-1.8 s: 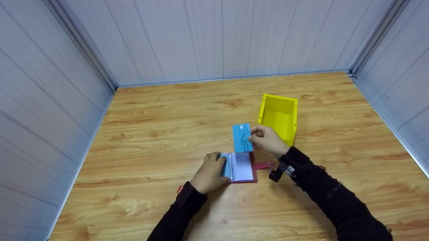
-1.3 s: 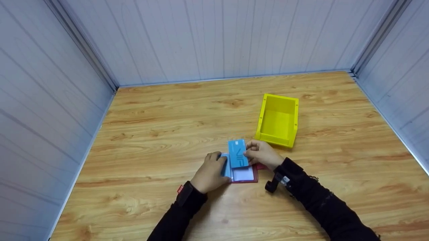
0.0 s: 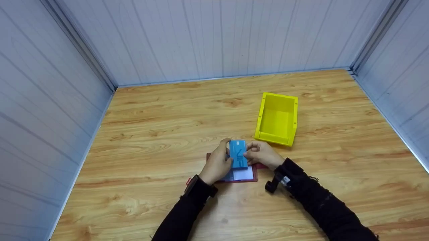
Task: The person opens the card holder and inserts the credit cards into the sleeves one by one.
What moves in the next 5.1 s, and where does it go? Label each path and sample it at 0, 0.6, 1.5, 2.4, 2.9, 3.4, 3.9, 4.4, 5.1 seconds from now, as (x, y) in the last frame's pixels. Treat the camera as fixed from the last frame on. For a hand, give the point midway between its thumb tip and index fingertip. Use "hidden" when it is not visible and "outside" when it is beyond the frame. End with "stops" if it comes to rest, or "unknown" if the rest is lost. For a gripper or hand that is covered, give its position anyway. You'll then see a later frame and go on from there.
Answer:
blue VIP credit card: (239, 154) (229, 154) (224, 158) (230, 166) (236, 165) (241, 165) stops
left hand: (228, 147) (220, 146) (214, 151) (220, 159) (226, 159) (232, 157) (236, 168) (224, 157) (214, 159)
right hand: (242, 152) (244, 152) (244, 152) (244, 152) (245, 153) (245, 153) (244, 153) (246, 154) (249, 159)

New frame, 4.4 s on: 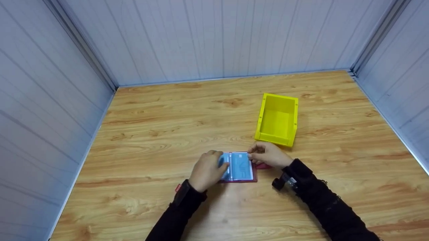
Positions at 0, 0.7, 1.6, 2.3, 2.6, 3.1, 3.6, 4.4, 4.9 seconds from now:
red card holder with snap strap: (232, 167) (232, 167) (239, 167) stops
left hand: (224, 157) (214, 159) (233, 158) (244, 168) (245, 171) (242, 175) stops
right hand: (247, 154) (250, 160) (247, 160) (246, 160) (249, 161) (259, 165) (258, 162) (243, 162) (240, 160)

